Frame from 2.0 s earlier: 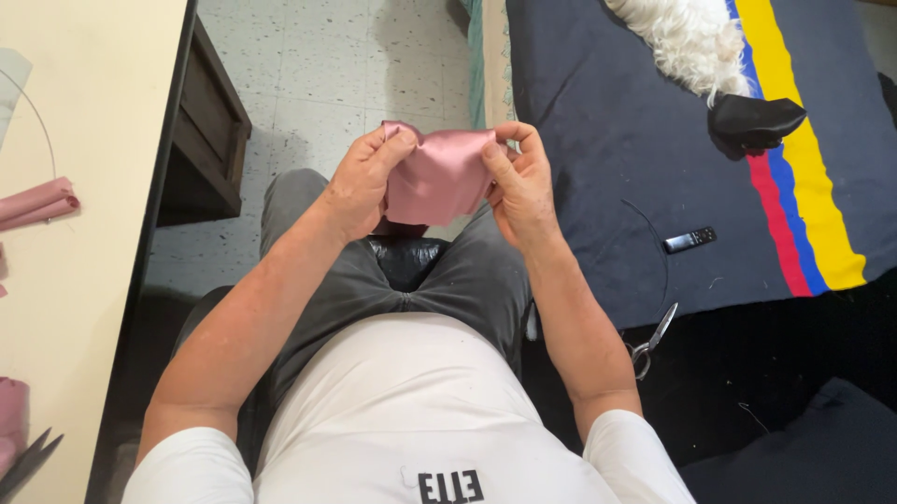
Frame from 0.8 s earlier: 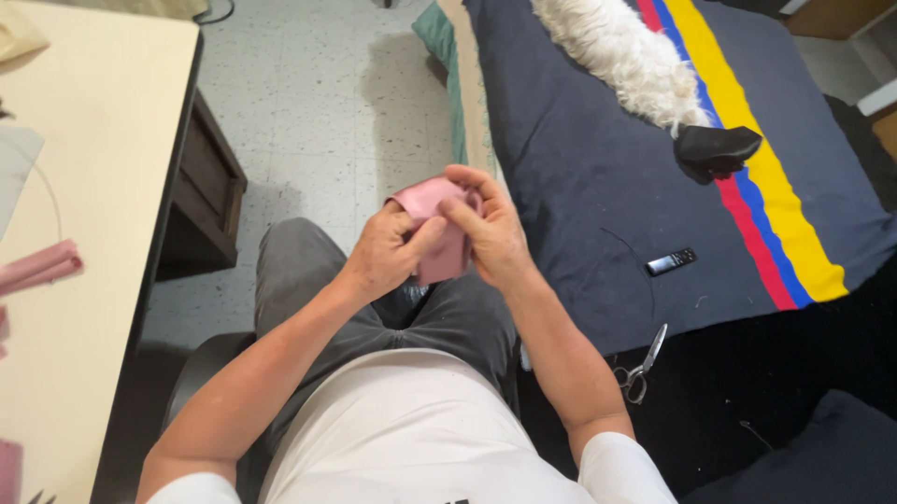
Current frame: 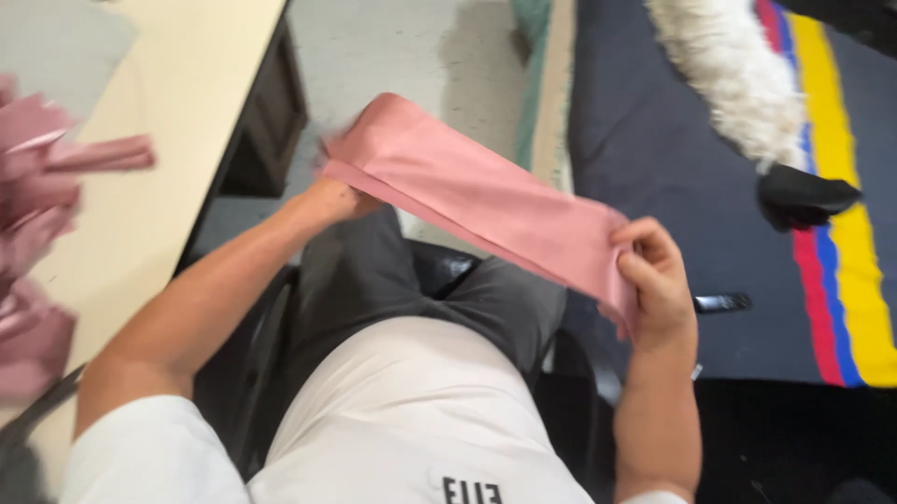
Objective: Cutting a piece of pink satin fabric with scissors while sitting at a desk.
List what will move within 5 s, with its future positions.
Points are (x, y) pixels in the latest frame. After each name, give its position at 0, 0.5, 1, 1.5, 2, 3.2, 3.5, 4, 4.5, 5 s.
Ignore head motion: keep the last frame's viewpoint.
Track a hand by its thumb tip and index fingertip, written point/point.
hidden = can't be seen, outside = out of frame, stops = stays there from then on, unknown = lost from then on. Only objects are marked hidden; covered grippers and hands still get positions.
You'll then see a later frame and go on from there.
pink satin fabric strip: (479, 199) (438, 253) (446, 249) (434, 259) (430, 256) (428, 256) (429, 262) (438, 213) (536, 196) (542, 178)
left hand: (399, 185)/(406, 158) (284, 201)/(283, 194) (315, 224)/(307, 220) (283, 224)/(273, 211) (288, 229)/(290, 224) (267, 244)/(270, 231) (287, 230)/(283, 227) (505, 308)/(517, 273) (559, 138)/(590, 157) (557, 121)/(567, 148)
right hand: (632, 255)/(636, 240) (544, 297)/(538, 288) (566, 286)/(562, 273) (575, 282)/(573, 268) (572, 286)/(569, 271) (574, 290)/(571, 275) (562, 288)/(560, 279) (561, 182)/(560, 176) (570, 175)/(581, 163) (617, 172)/(627, 139)

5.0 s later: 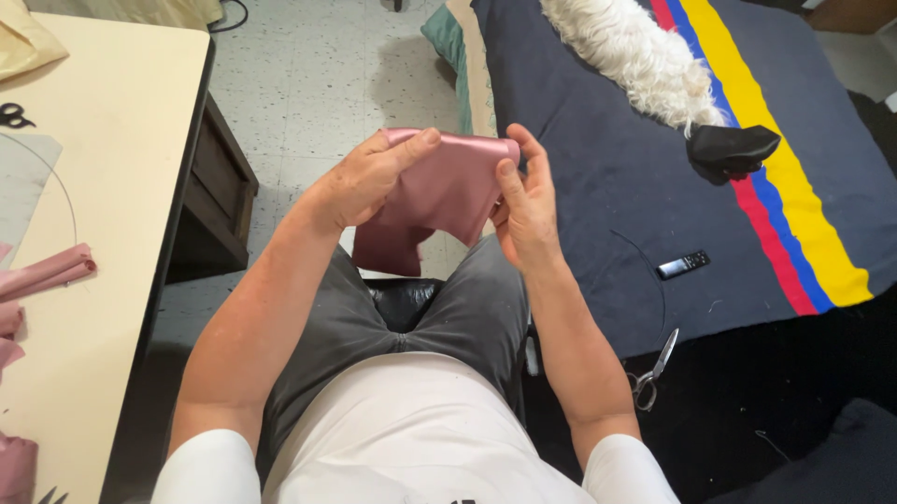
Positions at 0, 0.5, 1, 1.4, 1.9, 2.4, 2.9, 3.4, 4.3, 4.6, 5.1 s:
pink satin fabric strip: (442, 185) (441, 188) (435, 199) (439, 214) (433, 219) (429, 217) (438, 239) (436, 242) (416, 218) stops
left hand: (431, 131)/(454, 152) (425, 143)/(449, 160) (433, 178)/(443, 186) (435, 199)/(452, 181) (425, 208)/(441, 202) (414, 217)/(429, 198) (420, 240)/(442, 211) (425, 233)/(446, 211) (375, 166)/(402, 164) (375, 167)/(404, 163) (382, 171)/(412, 172)
right hand: (505, 162)/(512, 130) (476, 183)/(515, 149) (480, 183)/(486, 176) (489, 174)/(488, 176) (481, 179)/(478, 174) (473, 187)/(464, 171) (461, 186)/(464, 191) (456, 188)/(456, 195) (443, 213)/(460, 149) (443, 209)/(457, 150) (452, 200)/(465, 151)

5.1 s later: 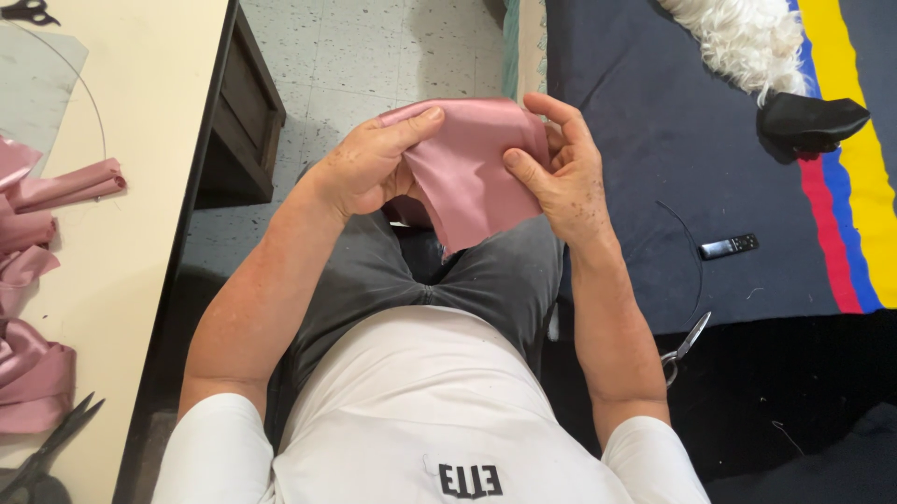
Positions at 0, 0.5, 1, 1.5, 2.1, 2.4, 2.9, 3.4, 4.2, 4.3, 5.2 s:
pink satin fabric strip: (469, 168) (465, 154) (468, 163) (464, 168) (467, 180) (468, 167) (488, 165) (474, 167) (500, 174) (500, 171) (482, 160)
large metal scissors: (681, 351) (681, 351) (681, 351) (681, 351) (681, 351) (681, 351) (690, 346) (680, 354) (680, 148) (656, 129) (612, 80)
left hand: (434, 112)/(465, 116) (425, 115)/(458, 112) (418, 127)/(446, 120) (429, 135)/(457, 128) (436, 150)/(463, 146) (437, 137)/(463, 131) (463, 128)/(485, 120) (459, 117)/(477, 108) (493, 125)/(517, 120) (492, 124)/(519, 120) (519, 146)/(534, 114)
right hand: (507, 154)/(528, 98) (531, 147)/(538, 97) (547, 149)/(554, 105) (513, 173)/(528, 110) (564, 200)/(585, 141) (654, 289)/(674, 270) (649, 352)/(675, 351) (659, 362)/(684, 357) (643, 216)/(610, 162) (617, 197)/(593, 147) (526, 129)/(557, 104)

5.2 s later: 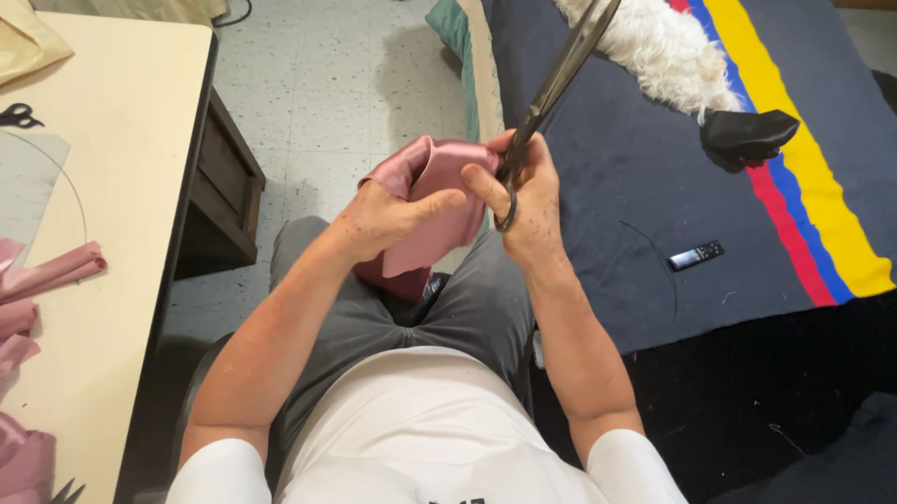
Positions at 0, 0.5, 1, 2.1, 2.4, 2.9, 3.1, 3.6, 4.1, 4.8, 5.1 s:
pink satin fabric strip: (432, 203) (408, 195) (399, 182) (403, 181) (400, 181) (401, 182) (399, 181) (400, 187) (409, 195) stops
large metal scissors: (531, 123) (489, 188) (451, 282) (449, 268) stops
left hand: (458, 189)/(470, 159) (423, 165)/(433, 154) (419, 163)/(425, 125) (420, 166)/(408, 122) (419, 171)/(407, 126) (418, 174)/(406, 129) (415, 174)/(403, 127) (421, 186)/(411, 135) (429, 195)/(423, 144) (411, 174)/(417, 144) (424, 189)/(422, 149)
right hand: (468, 172)/(493, 147) (480, 243)/(469, 205) (472, 345)/(433, 306) (442, 325)/(439, 291) (442, 324)/(440, 292) (441, 325)/(441, 293) (442, 321)/(443, 291) (442, 325)/(442, 292) (442, 318)/(442, 288) stops

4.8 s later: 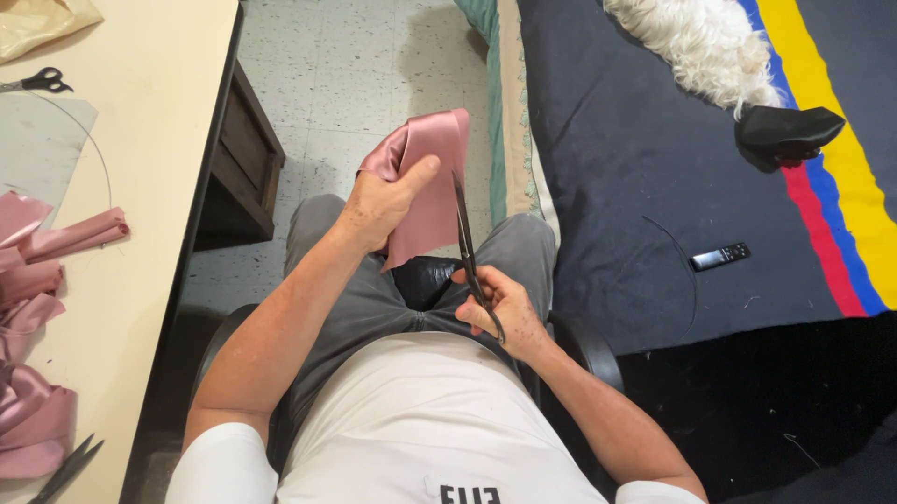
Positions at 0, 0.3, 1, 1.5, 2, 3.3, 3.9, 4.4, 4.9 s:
pink satin fabric strip: (426, 183) (431, 187) (434, 193) (440, 201) (456, 197) (425, 168) (426, 171) stops
large metal scissors: (467, 256) (467, 255) (470, 253) (475, 251) (487, 250) (482, 256) stops
left hand: (434, 160)/(441, 128) (446, 176)/(446, 134) (449, 174)/(449, 139) (415, 143)/(444, 159) (427, 154)/(457, 158) (429, 129)/(446, 108) (401, 135)/(426, 122) (403, 149)/(430, 130) (399, 156)/(426, 132)
right hand: (454, 310)/(457, 279) (454, 304)/(453, 276) (453, 304)/(456, 272) (460, 309)/(460, 276) (475, 320)/(469, 277) (465, 307)/(465, 273) (467, 313)/(464, 275) stops

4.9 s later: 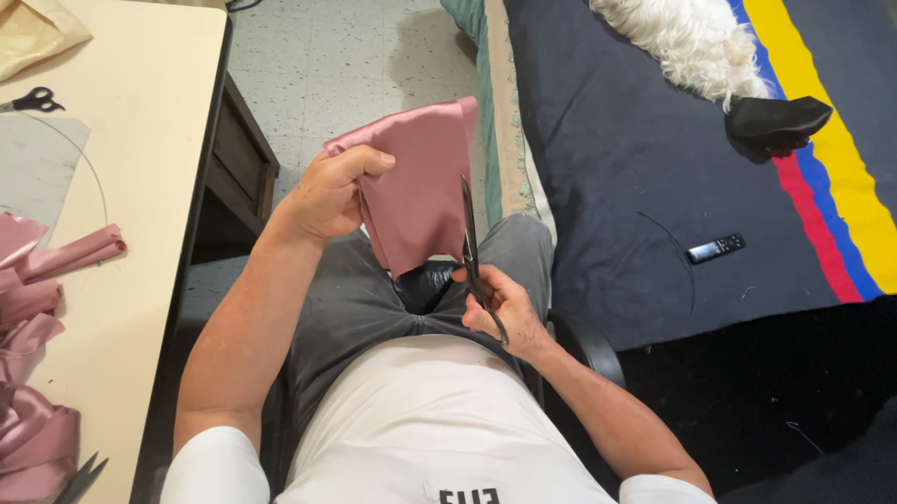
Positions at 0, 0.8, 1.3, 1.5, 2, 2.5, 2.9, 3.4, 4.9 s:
pink satin fabric strip: (416, 182) (422, 197) (420, 201) (419, 202) (428, 213) (420, 225) (414, 213) (404, 194) (412, 188)
left hand: (385, 161)/(412, 137) (392, 180)/(423, 155) (393, 186)/(422, 160) (394, 190)/(426, 164) (408, 205)/(435, 182) (403, 208)/(422, 200) (376, 191)/(410, 185) (363, 173)/(395, 162) (373, 167)/(399, 155)

